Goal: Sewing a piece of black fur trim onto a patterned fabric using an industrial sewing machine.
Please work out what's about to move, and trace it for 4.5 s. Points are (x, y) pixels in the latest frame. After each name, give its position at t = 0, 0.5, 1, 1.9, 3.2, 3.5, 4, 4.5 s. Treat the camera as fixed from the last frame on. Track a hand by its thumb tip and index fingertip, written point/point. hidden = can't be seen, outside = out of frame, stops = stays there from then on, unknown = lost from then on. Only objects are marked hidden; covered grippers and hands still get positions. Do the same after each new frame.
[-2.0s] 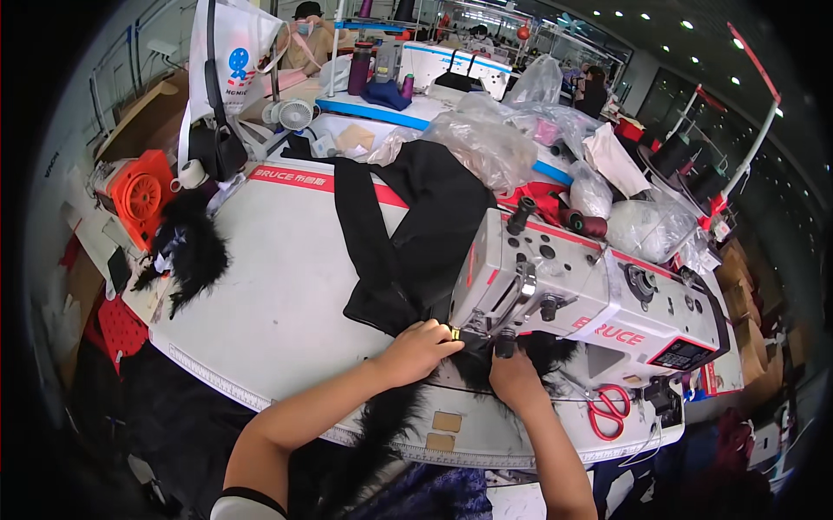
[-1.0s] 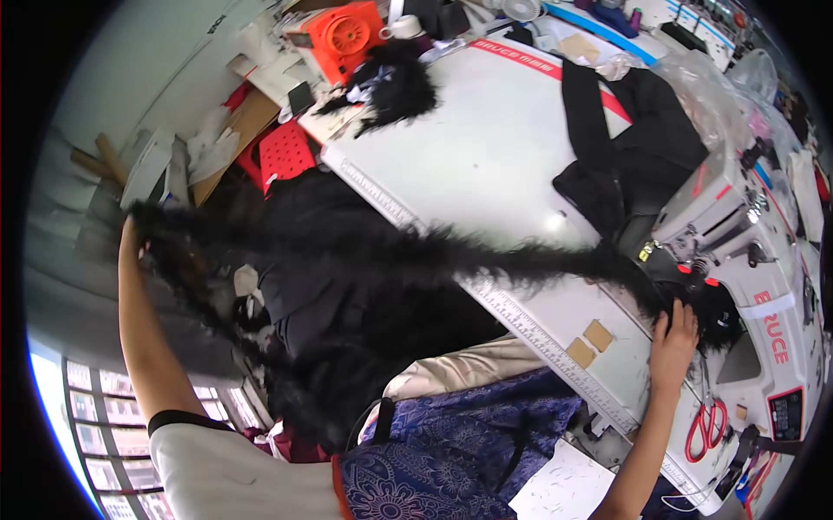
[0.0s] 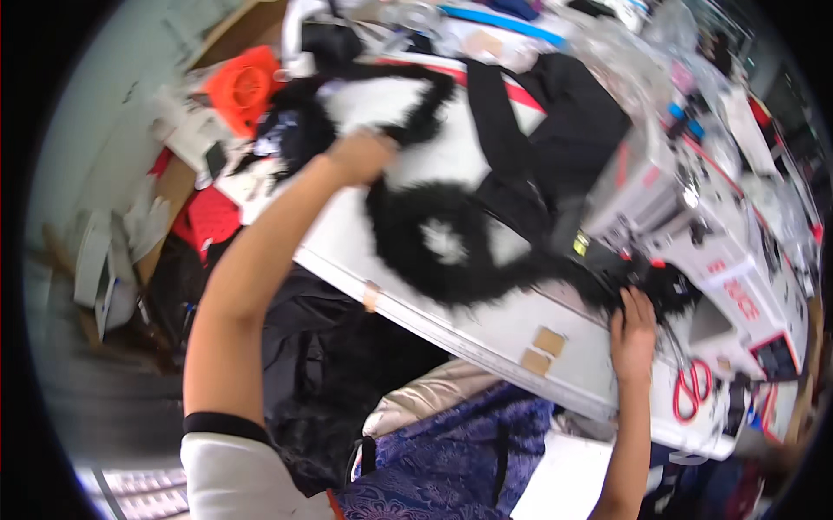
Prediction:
long black fur trim: (397, 234) (396, 231) (389, 220) (391, 219) (380, 217) (385, 215) stops
left hand: (366, 168)/(385, 156) (571, 274)/(579, 261) (551, 275)/(566, 269) (559, 274)/(567, 265) (547, 260)/(564, 254) (550, 260)/(564, 254) (570, 259)/(565, 246) (562, 257)/(566, 249)
right hand: (623, 313)/(626, 292) (600, 305)/(603, 282) (594, 301)/(595, 292) (599, 308)/(606, 310) (603, 304)/(602, 272) (598, 296)/(592, 269) (594, 301)/(582, 275) (589, 291)/(589, 278)

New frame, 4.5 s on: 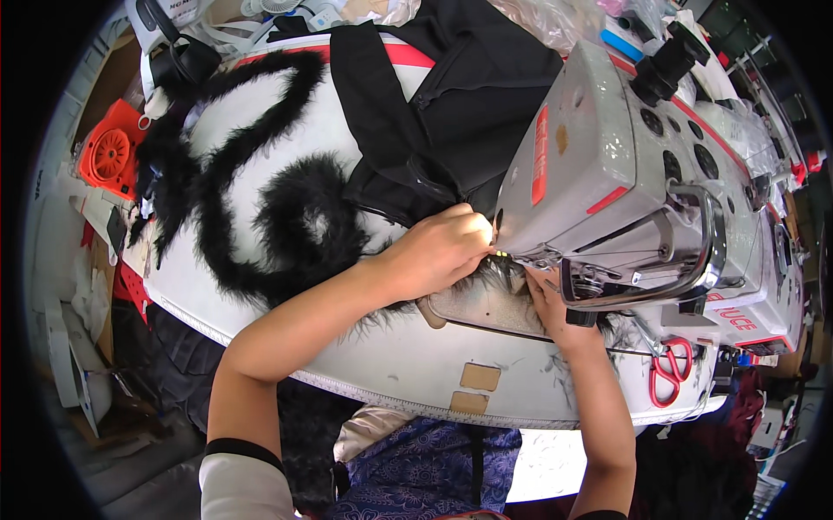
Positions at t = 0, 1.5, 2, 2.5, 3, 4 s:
long black fur trim: (260, 266) (259, 273) (262, 272) (266, 274) (263, 270) (301, 273)
left hand: (481, 256)/(482, 246) (475, 252)/(483, 241) (474, 270)/(477, 258) (470, 263)/(477, 254) (419, 218)/(429, 207) (304, 89)/(315, 64)
right hand: (527, 280)/(524, 267) (537, 276)/(522, 256) (533, 286)/(526, 265) (541, 279)/(547, 280) (541, 283)/(539, 265) (550, 291)/(537, 266)

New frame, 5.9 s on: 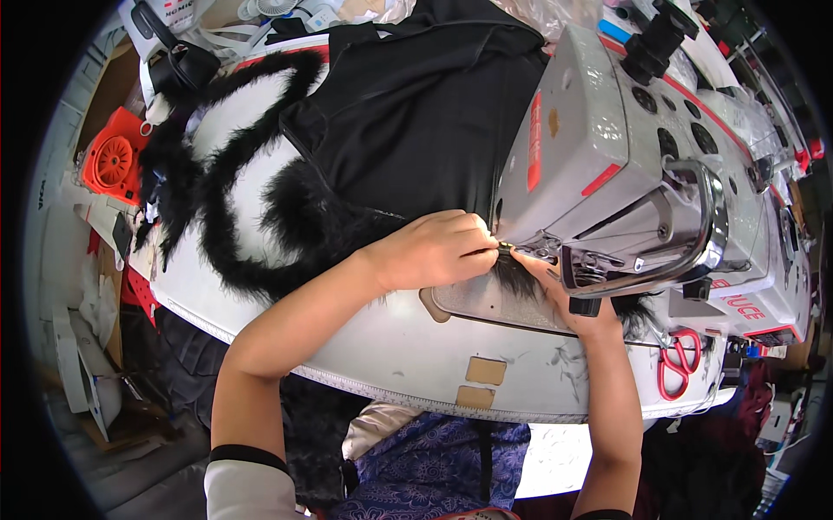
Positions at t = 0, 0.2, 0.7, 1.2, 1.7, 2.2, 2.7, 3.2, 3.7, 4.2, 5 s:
left hand: (473, 263)/(484, 258) (473, 256)/(484, 249) (479, 259)/(486, 251) (477, 253)/(480, 245) (468, 260)/(486, 248) (466, 258)/(488, 242) (460, 229)/(468, 221) (469, 262)/(488, 255) (470, 248)/(483, 242) (470, 258)/(487, 248) (474, 256)/(489, 247)
right hand: (540, 273)/(527, 260) (545, 275)/(528, 252) (544, 273)/(524, 253) (538, 266)/(529, 240) (542, 277)/(524, 257) (536, 271)/(525, 251) (552, 273)/(549, 255) (561, 283)/(553, 265) (543, 274)/(532, 260) (551, 276)/(536, 262) (559, 284)/(540, 263)

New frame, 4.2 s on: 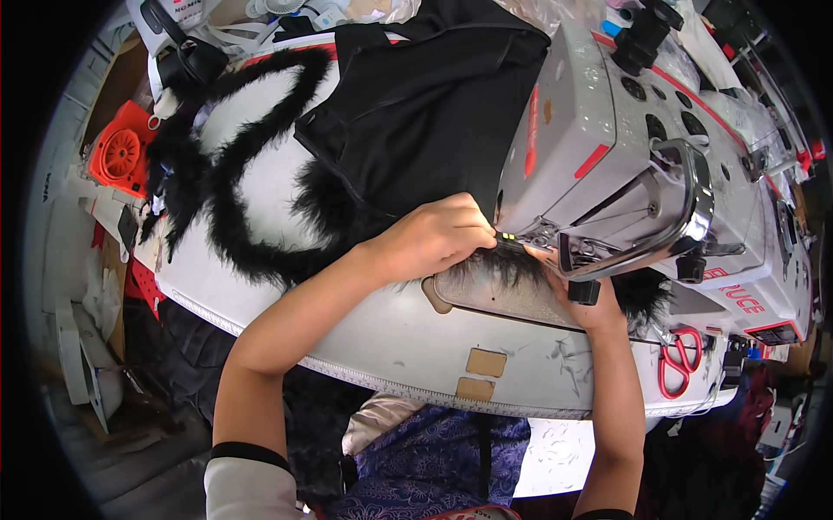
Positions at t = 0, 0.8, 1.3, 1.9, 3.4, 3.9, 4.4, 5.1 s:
right hand: (553, 273)/(538, 258) (561, 281)/(543, 260) (551, 276)/(522, 251) (539, 266)/(526, 242) (545, 272)/(527, 249) (542, 272)/(523, 247) (539, 265)/(522, 246) (554, 277)/(556, 259)

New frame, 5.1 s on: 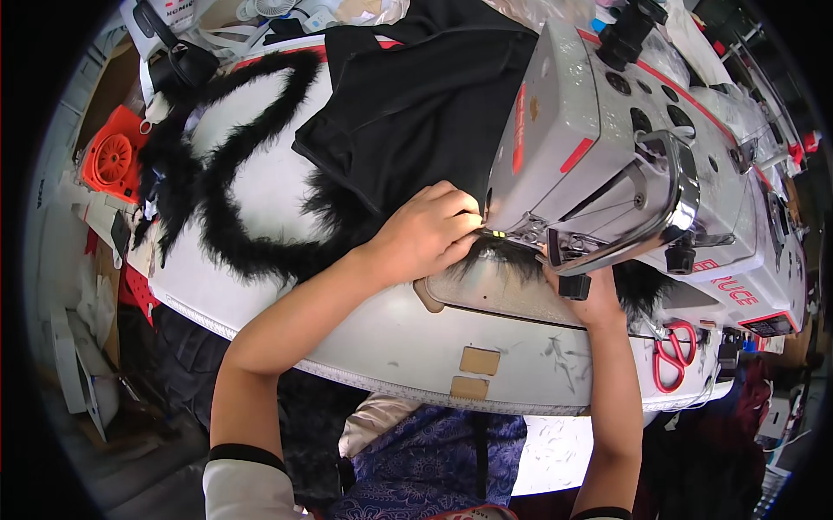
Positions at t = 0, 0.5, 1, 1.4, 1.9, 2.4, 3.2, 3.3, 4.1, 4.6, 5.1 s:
long black fur trim: (254, 257) (252, 257) (250, 252) (252, 253) (252, 254) (252, 253) (253, 257) (254, 257) (245, 239) stops
left hand: (470, 239)/(475, 228) (470, 241)/(479, 229) (469, 245)/(480, 237) (473, 242)/(484, 231) (463, 253)/(482, 240) (464, 247)/(481, 234) (477, 267)/(483, 248) (475, 267)/(482, 251) (466, 238)/(477, 233) stops
right hand: (546, 275)/(548, 256) (544, 266)/(539, 255) (557, 257)/(559, 250) (544, 265)/(540, 254) (520, 269)/(520, 254) (541, 270)/(516, 247) (514, 269)/(514, 251) (512, 268)/(512, 250) (559, 272)/(554, 264) (557, 277)/(560, 274) (556, 263)/(557, 256)

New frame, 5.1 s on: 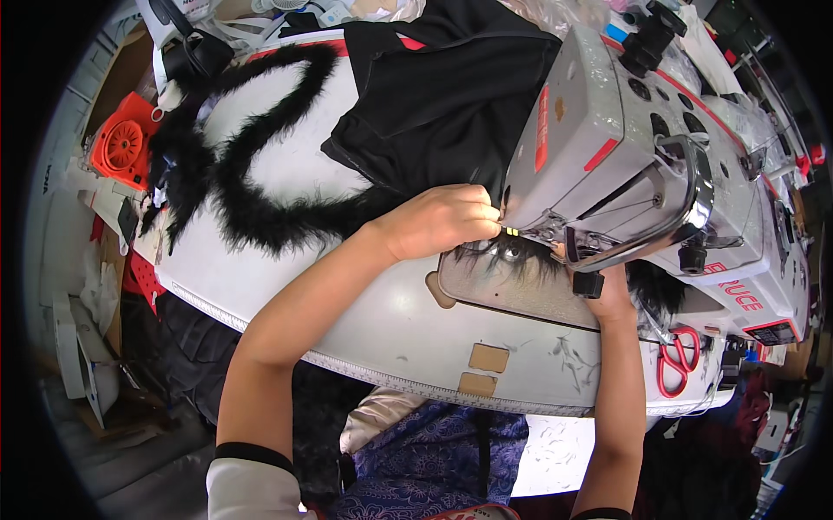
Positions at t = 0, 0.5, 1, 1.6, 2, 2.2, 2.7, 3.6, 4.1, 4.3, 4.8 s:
black fabric garment: (445, 104) (442, 106) (444, 105) (445, 105) (445, 103) (446, 104) (445, 109) (427, 81) (441, 110) (446, 110) (447, 106)
left hand: (479, 238)/(491, 230) (482, 234)/(493, 228) (469, 236)/(497, 227) (479, 240)/(495, 230) (478, 236)/(496, 226) (476, 241)/(494, 232) (475, 253)/(493, 243) (462, 228)/(470, 226) (459, 243)/(478, 236) (464, 246)/(481, 238) (480, 241)/(489, 233)
right hand: (565, 265)/(566, 257) (552, 268)/(545, 256) (555, 265)/(534, 244) (545, 254)/(532, 228) (549, 252)/(533, 227) (560, 272)/(548, 252) (563, 269)/(557, 257) (542, 269)/(537, 256) (548, 271)/(549, 255) (551, 269)/(551, 256) (568, 260)/(569, 243)

